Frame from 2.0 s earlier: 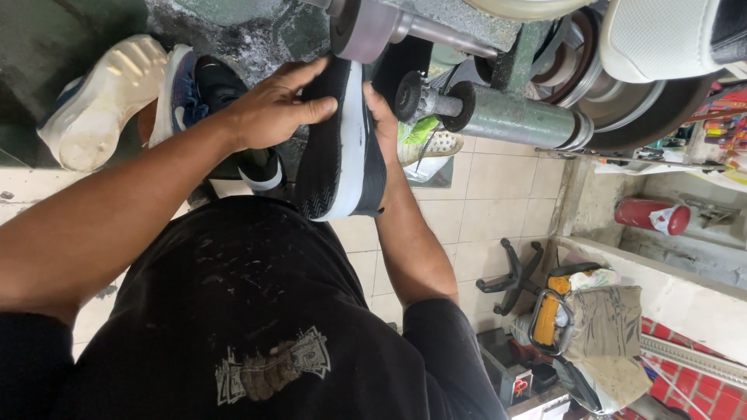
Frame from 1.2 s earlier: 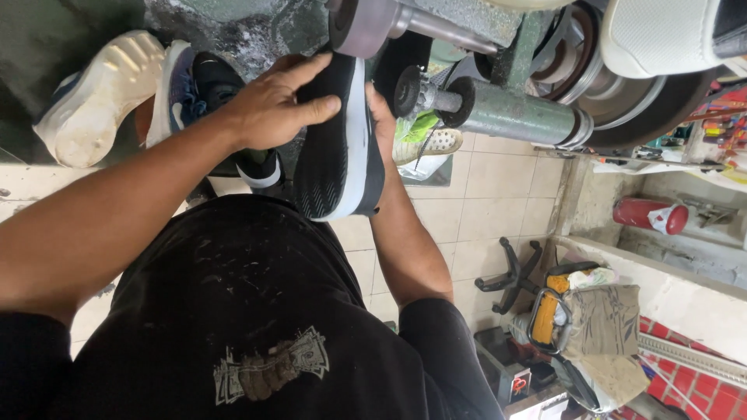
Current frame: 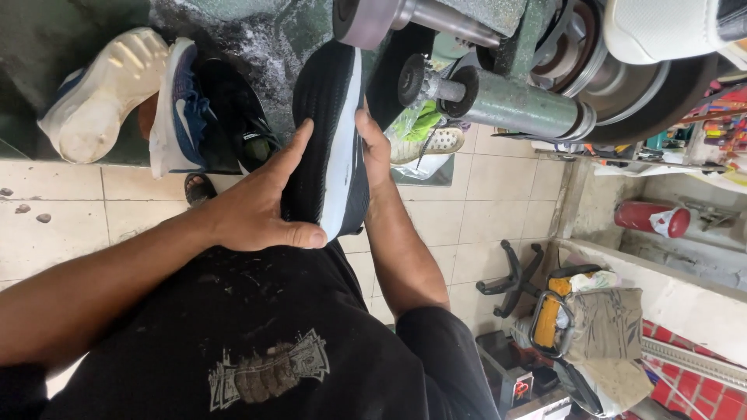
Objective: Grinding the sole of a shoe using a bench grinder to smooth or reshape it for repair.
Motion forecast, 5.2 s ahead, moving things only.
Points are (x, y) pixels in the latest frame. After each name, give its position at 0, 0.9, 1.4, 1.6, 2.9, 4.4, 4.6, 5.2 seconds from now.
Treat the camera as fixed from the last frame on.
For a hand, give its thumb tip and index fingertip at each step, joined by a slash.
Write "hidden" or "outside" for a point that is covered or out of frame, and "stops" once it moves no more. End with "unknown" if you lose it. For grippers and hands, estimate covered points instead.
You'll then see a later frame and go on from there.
black sneaker with white midsole: (329, 142) (342, 89) (348, 81) (349, 80) (347, 79) (347, 87) (347, 85) (346, 77)
left hand: (327, 241)/(314, 116) (356, 143)/(317, 43) (360, 132)/(358, 41) (359, 132)/(357, 39) (355, 124)/(356, 31) (356, 136)/(350, 38) (355, 132)/(352, 33) (353, 122)/(352, 28)
right hand: (363, 116)/(338, 92) (360, 36)/(319, 29) (362, 24)/(321, 17) (358, 19)/(316, 13) (356, 20)/(317, 13) (356, 37)/(323, 29) (356, 33)/(323, 25) (351, 25)/(321, 19)

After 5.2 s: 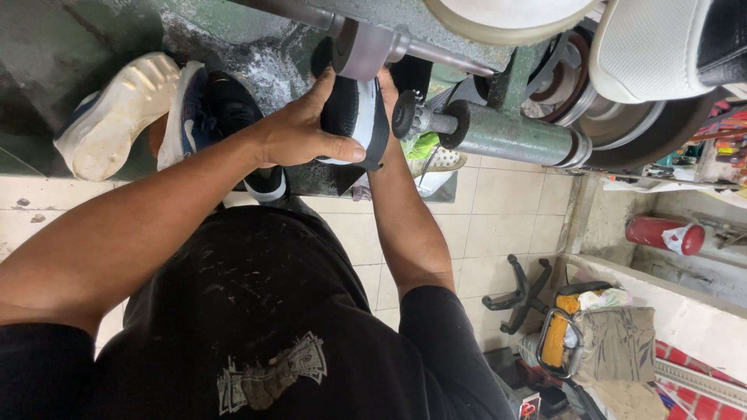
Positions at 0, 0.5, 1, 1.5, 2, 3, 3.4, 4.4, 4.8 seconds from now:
black sneaker with white midsole: (354, 107) (353, 103) (353, 112) (346, 135) (351, 122) (351, 104) (352, 99) (336, 134) (347, 130)
left hand: (359, 153)/(360, 64) (359, 137)/(362, 59) (361, 160)/(365, 73) (355, 198)/(327, 92) (359, 170)/(352, 78) (360, 145)/(361, 61) (361, 125)/(358, 69) (320, 144)/(324, 102) (333, 136)/(338, 91)
right hand: (359, 58)/(331, 51) (357, 61)/(331, 53) (360, 64)/(337, 56) (360, 113)/(340, 100) (360, 85)/(343, 74) (355, 65)/(345, 57) (345, 50)/(339, 43) (315, 182)/(359, 141) (334, 179)/(375, 133)

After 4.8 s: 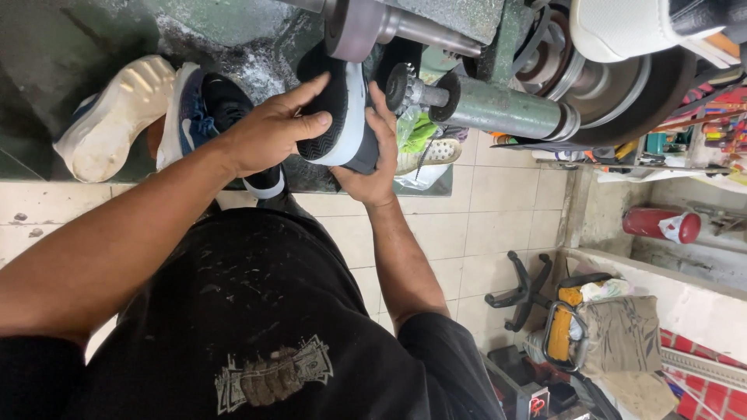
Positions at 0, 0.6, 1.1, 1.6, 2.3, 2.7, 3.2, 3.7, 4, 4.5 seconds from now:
black sneaker with white midsole: (340, 111) (344, 102) (344, 99) (346, 97) (347, 97) (347, 93) (348, 95) (346, 92) (346, 94) (341, 101)
left hand: (326, 117)/(329, 76) (330, 104)/(332, 64) (332, 99)/(332, 62) (333, 89)/(328, 58) (333, 85)/(328, 60) (334, 70)/(338, 59) (334, 75)/(337, 59) (332, 58)/(332, 62) (333, 72)/(329, 62) (321, 114)/(327, 77)
right hand: (329, 160)/(367, 110) (334, 139)/(371, 96) (339, 135)/(371, 90) (342, 127)/(370, 82) (339, 127)/(368, 81) (331, 118)/(365, 72) (332, 125)/(363, 75) (333, 117)/(359, 71) (328, 129)/(358, 72) (339, 145)/(365, 98)

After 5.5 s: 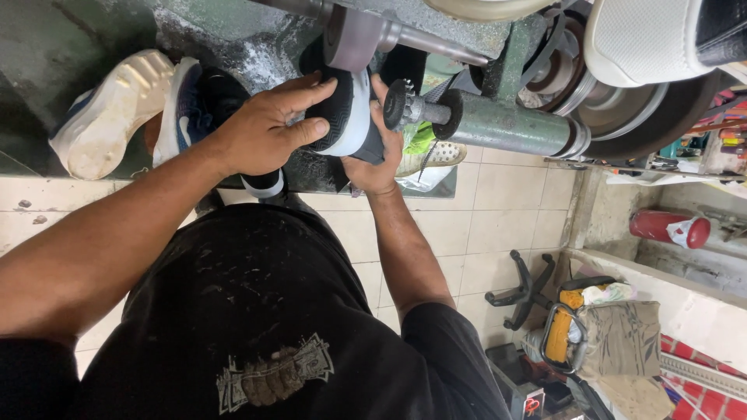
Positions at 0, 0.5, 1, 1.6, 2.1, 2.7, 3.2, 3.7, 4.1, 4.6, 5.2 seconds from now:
black sneaker with white midsole: (344, 111) (346, 108) (346, 107) (343, 109) (334, 116) (327, 130) (326, 134) (323, 139) (342, 121) (343, 115) (336, 119)
left hand: (323, 126)/(333, 81) (324, 111)/(331, 77) (321, 104)/(326, 75) (316, 100)/(323, 77) (313, 100)/(320, 76) (314, 104)/(322, 82) (313, 105)/(324, 82) (318, 95)/(332, 76) (307, 136)/(326, 95) (308, 125)/(330, 86) (313, 115)/(326, 79)
right hand: (343, 146)/(373, 103) (338, 139)/(369, 92) (332, 139)/(362, 85) (333, 136)/(357, 85) (336, 135)/(359, 88) (340, 135)/(358, 93) (341, 135)/(353, 99) (345, 126)/(347, 98) (322, 165)/(361, 99) (321, 148)/(356, 91) (327, 141)/(356, 88)

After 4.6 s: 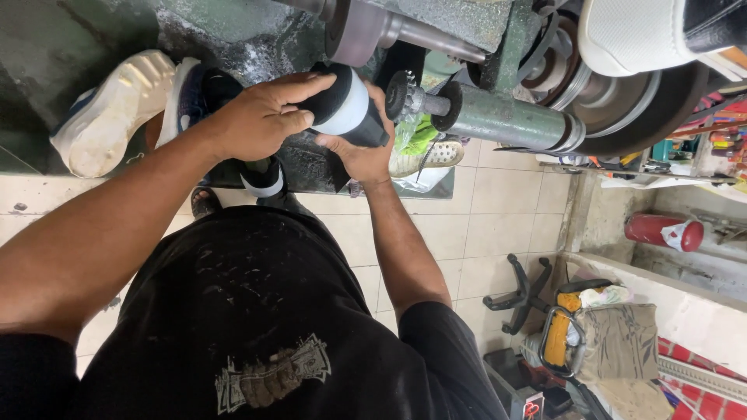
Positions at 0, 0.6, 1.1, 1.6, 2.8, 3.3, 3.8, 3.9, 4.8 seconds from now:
black sneaker with white midsole: (343, 106) (336, 110) (323, 127) (318, 140) (323, 134) (319, 144) (321, 149) (321, 150) (323, 158)
left hand: (308, 116)/(329, 78) (314, 106)/(326, 72) (319, 101)/(325, 67) (324, 91)/(325, 64) (315, 115)/(326, 73) (321, 105)/(324, 69) (328, 89)/(325, 62) (326, 93)/(325, 64) (324, 108)/(326, 73)
right hand: (322, 139)/(355, 83) (327, 132)/(355, 81) (337, 121)/(353, 83) (343, 110)/(342, 85) (339, 130)/(355, 84) (346, 115)/(346, 87) (355, 95)/(336, 88) (354, 100)/(340, 86) (358, 107)/(339, 95)

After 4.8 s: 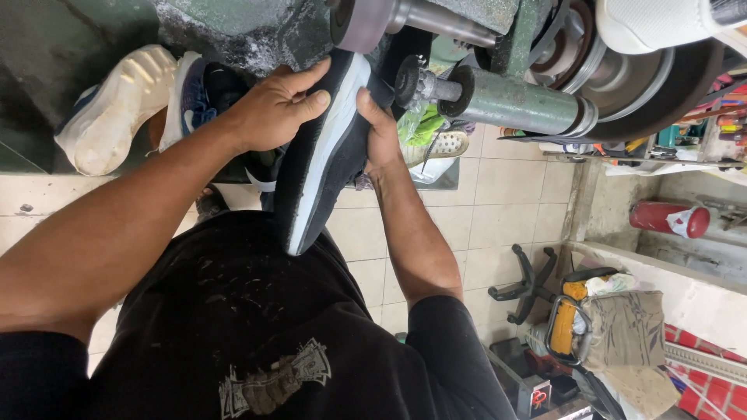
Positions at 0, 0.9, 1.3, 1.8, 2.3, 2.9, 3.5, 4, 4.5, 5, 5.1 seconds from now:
black sneaker with white midsole: (327, 148) (331, 152) (331, 164) (340, 148) (350, 129) (346, 134) (303, 214) (310, 208) (322, 190) (319, 153) (324, 148)
left hand: (327, 95)/(328, 59) (334, 89)/(329, 55) (332, 104)/(332, 65) (335, 68)/(331, 46) (333, 44)/(329, 33) (330, 52)/(330, 38) (268, 256)/(286, 168) (298, 293)/(288, 186) (326, 296)/(296, 172) (319, 267)/(294, 135) (330, 247)/(301, 121)
right hand: (362, 94)/(341, 83) (372, 83)/(333, 83) (374, 96)/(336, 92) (376, 64)/(334, 65) (373, 15)/(328, 10) (380, 51)/(333, 44) (361, 174)/(356, 158) (342, 171)/(324, 156) (355, 136)/(325, 133) (358, 103)/(311, 107) (362, 92)/(311, 97)

